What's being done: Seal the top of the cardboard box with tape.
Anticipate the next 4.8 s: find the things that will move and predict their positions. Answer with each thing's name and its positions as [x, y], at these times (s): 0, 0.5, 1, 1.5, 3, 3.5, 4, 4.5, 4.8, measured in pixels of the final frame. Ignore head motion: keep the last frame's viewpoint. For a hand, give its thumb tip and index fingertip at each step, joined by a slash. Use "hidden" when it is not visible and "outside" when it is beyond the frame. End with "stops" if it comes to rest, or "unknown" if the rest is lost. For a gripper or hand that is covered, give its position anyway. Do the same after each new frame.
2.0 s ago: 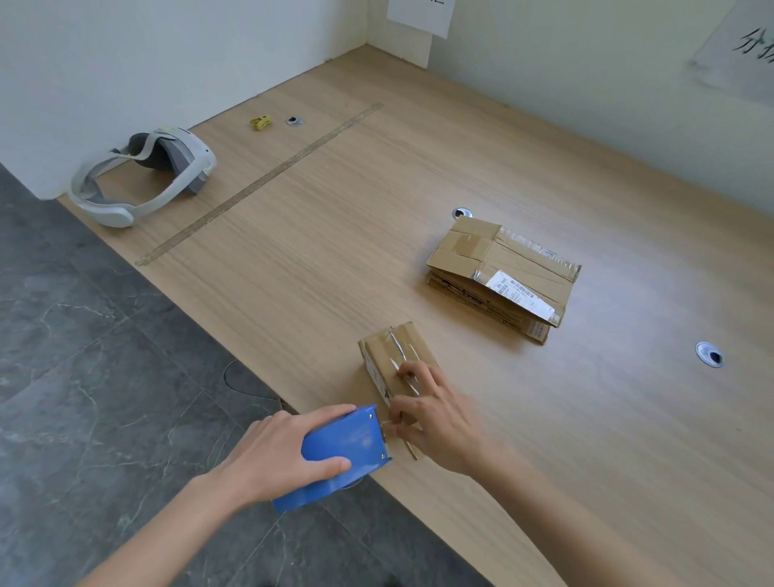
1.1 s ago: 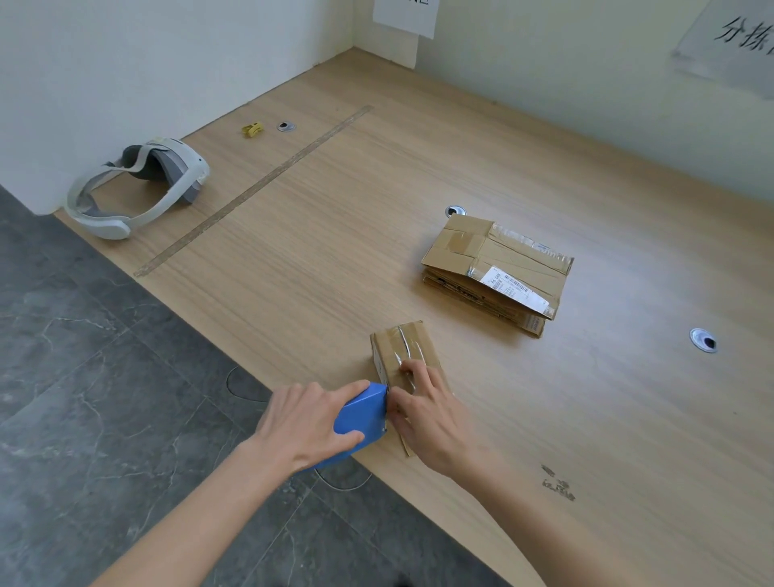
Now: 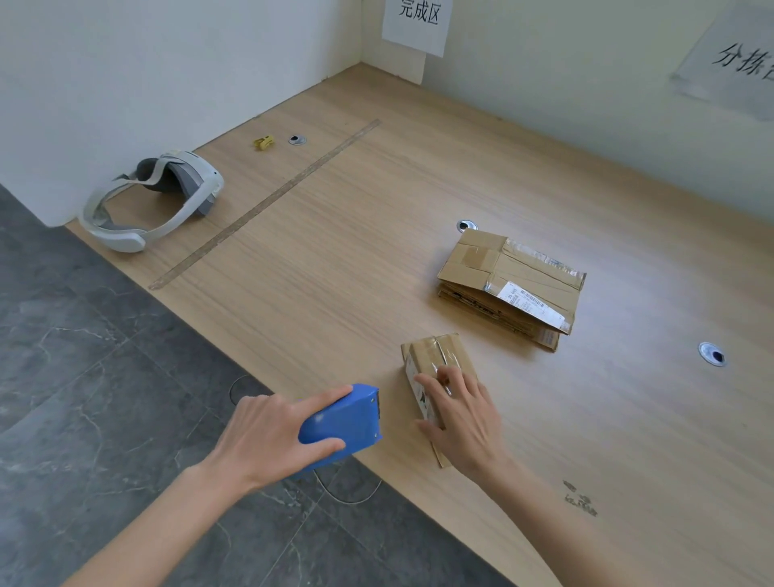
blue tape dispenser: [339, 424] [335, 375] [342, 353] [337, 343] [305, 279] [298, 284] [305, 285] [320, 309] [324, 319]
small cardboard box: [439, 382] [442, 379] [442, 379] [442, 379] [442, 379] [433, 360] [423, 367] [434, 361] [451, 362]
left hand: [339, 435]/[350, 384] [329, 405]/[357, 340] [333, 375]/[367, 319] [344, 348]/[390, 297] [304, 283]/[348, 279] [294, 289]/[336, 287] [304, 297]/[341, 286] [321, 320]/[362, 306] [326, 331]/[368, 314]
right hand: [414, 424]/[418, 378] [387, 393]/[386, 356] [441, 373]/[439, 373] [448, 355]/[443, 343] [384, 351]/[393, 340] [415, 367]/[479, 352] [471, 395]/[443, 329] [407, 380]/[449, 350] [444, 398]/[456, 350]

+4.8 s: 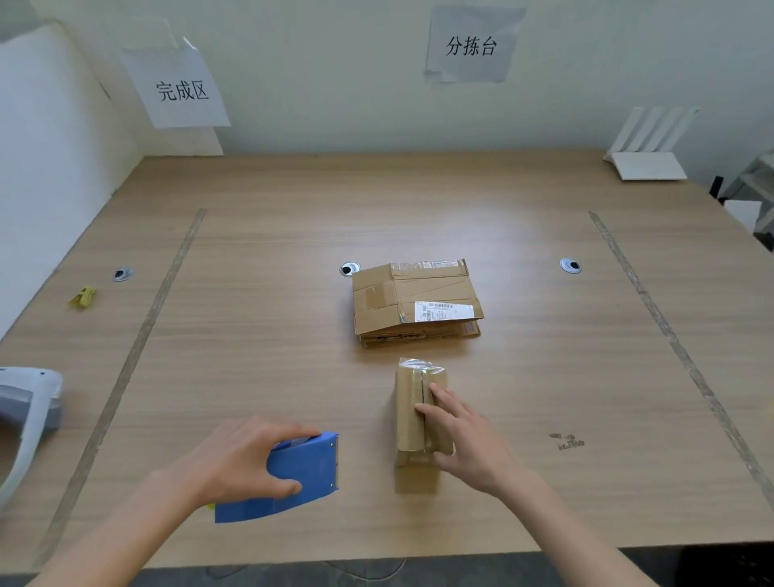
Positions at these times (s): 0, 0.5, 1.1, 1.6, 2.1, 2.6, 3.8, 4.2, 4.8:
blue tape dispenser: [290, 472] [298, 472] [290, 461] [295, 461] [293, 452] [301, 444] [242, 448] [243, 451] [292, 444]
left hand: [300, 482]/[329, 435] [307, 483]/[337, 436] [298, 470]/[325, 414] [302, 470]/[327, 415] [301, 460]/[327, 408] [307, 454]/[333, 407] [244, 466]/[283, 406] [244, 468]/[278, 407] [303, 459]/[326, 397]
right hand: [434, 449]/[417, 399] [410, 380]/[403, 359] [398, 377]/[395, 373] [393, 373]/[394, 380] [422, 366]/[425, 348] [427, 372]/[423, 372] [283, 417]/[267, 419] [324, 407]/[347, 374] [414, 412]/[417, 407]

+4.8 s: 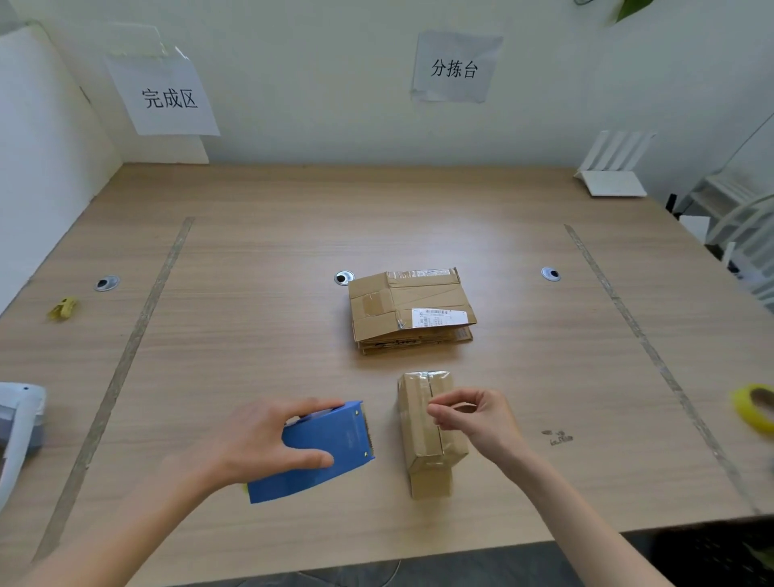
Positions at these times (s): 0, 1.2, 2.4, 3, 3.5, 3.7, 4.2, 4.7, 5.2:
blue tape dispenser: [317, 445] [368, 467] [368, 466] [371, 463] [363, 465] [368, 465] [366, 468] [367, 470] [362, 467]
left hand: [328, 460]/[346, 400] [386, 473]/[392, 428] [383, 470]/[389, 427] [388, 468]/[392, 427] [380, 470]/[386, 429] stops
right hand: [427, 412]/[430, 406] [472, 451]/[477, 450] [471, 449]/[475, 451] [464, 451]/[463, 443] [439, 446]/[433, 442] [444, 450]/[436, 447] [452, 463]/[439, 447] [448, 461]/[437, 445] [409, 463]/[414, 451]

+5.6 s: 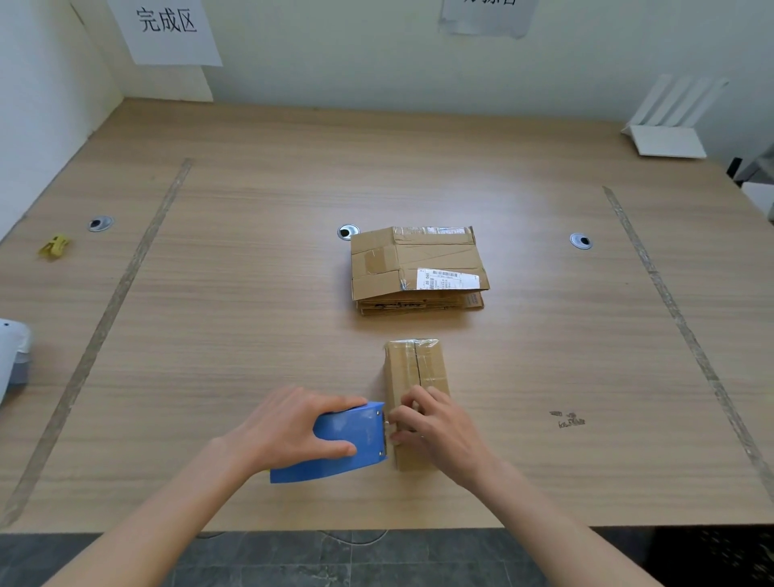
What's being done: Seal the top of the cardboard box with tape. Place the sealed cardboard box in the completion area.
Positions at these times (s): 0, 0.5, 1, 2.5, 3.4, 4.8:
blue tape dispenser: [340, 436] [337, 431] [357, 426] [296, 416] [319, 406] [293, 416]
small cardboard box: [416, 391] [419, 392] [422, 392] [427, 390] [425, 405] [439, 383]
left hand: [354, 441]/[369, 394] [355, 433]/[366, 388] [372, 423]/[378, 380] [304, 416]/[317, 370] [317, 418]/[326, 382] [439, 378]/[408, 324]
right hand: [395, 440]/[398, 424] [392, 433]/[393, 410] [392, 432]/[394, 407] [403, 443]/[408, 433] [403, 347]/[405, 351] [461, 356]/[461, 353]

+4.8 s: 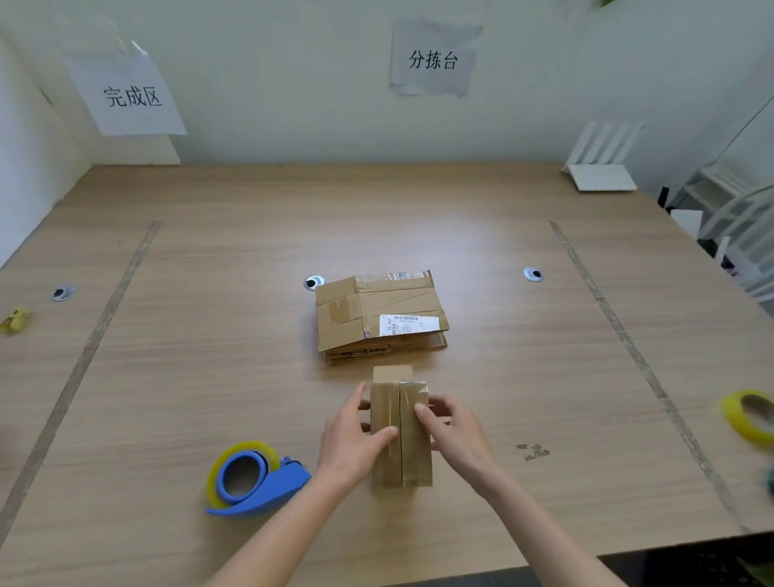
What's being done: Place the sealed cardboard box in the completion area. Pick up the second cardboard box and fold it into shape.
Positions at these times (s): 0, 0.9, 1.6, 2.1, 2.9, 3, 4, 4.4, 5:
small cardboard box: [400, 431] [353, 307] [55, 295] outside [81, 256] [90, 262] stops
left hand: [397, 427]/[367, 375] [339, 312]/[279, 270] outside outside [42, 253]/[40, 261] [54, 258]/[51, 266] [28, 219]/[7, 190] [194, 269]/[185, 221] [350, 304]/[329, 276]
right hand: [417, 403]/[419, 399] [391, 346]/[395, 292] [134, 304]/[101, 292] outside [89, 260]/[89, 249] [97, 265]/[99, 253] [139, 242]/[155, 212] [307, 311]/[321, 265] [429, 331]/[438, 307]

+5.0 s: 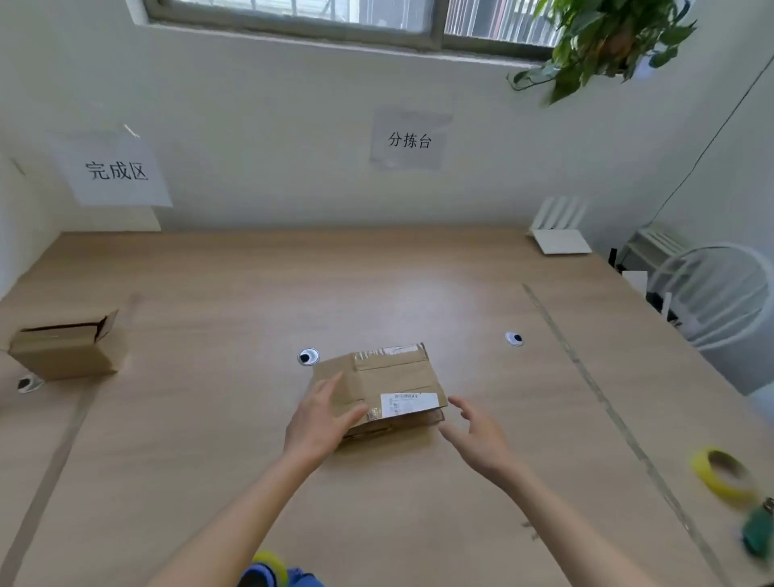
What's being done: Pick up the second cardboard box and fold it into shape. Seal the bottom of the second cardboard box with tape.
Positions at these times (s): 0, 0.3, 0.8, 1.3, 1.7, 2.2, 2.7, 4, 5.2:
blue tape dispenser: [273, 575] [273, 575] [273, 575] [273, 575] [273, 575] [273, 575] [273, 575] [273, 575] [316, 580]
larger cardboard box with white label: [381, 386] [377, 391] [372, 399] [395, 380] [435, 414] [444, 491] [444, 503] [430, 509] [433, 503]
left hand: [365, 402]/[339, 369] [367, 394]/[332, 372] [379, 390]/[327, 380] [421, 386]/[370, 347] [443, 460]/[410, 383] [453, 547]/[450, 484] [457, 510]/[438, 486] [438, 520]/[430, 511] outside/[330, 540]
right hand: [443, 426]/[447, 397] [425, 391]/[436, 371] [414, 385]/[420, 368] [445, 372]/[452, 345] [504, 404]/[498, 386] [517, 493]/[516, 480] [516, 485]/[496, 479] [491, 521]/[483, 511] [485, 515]/[475, 510]

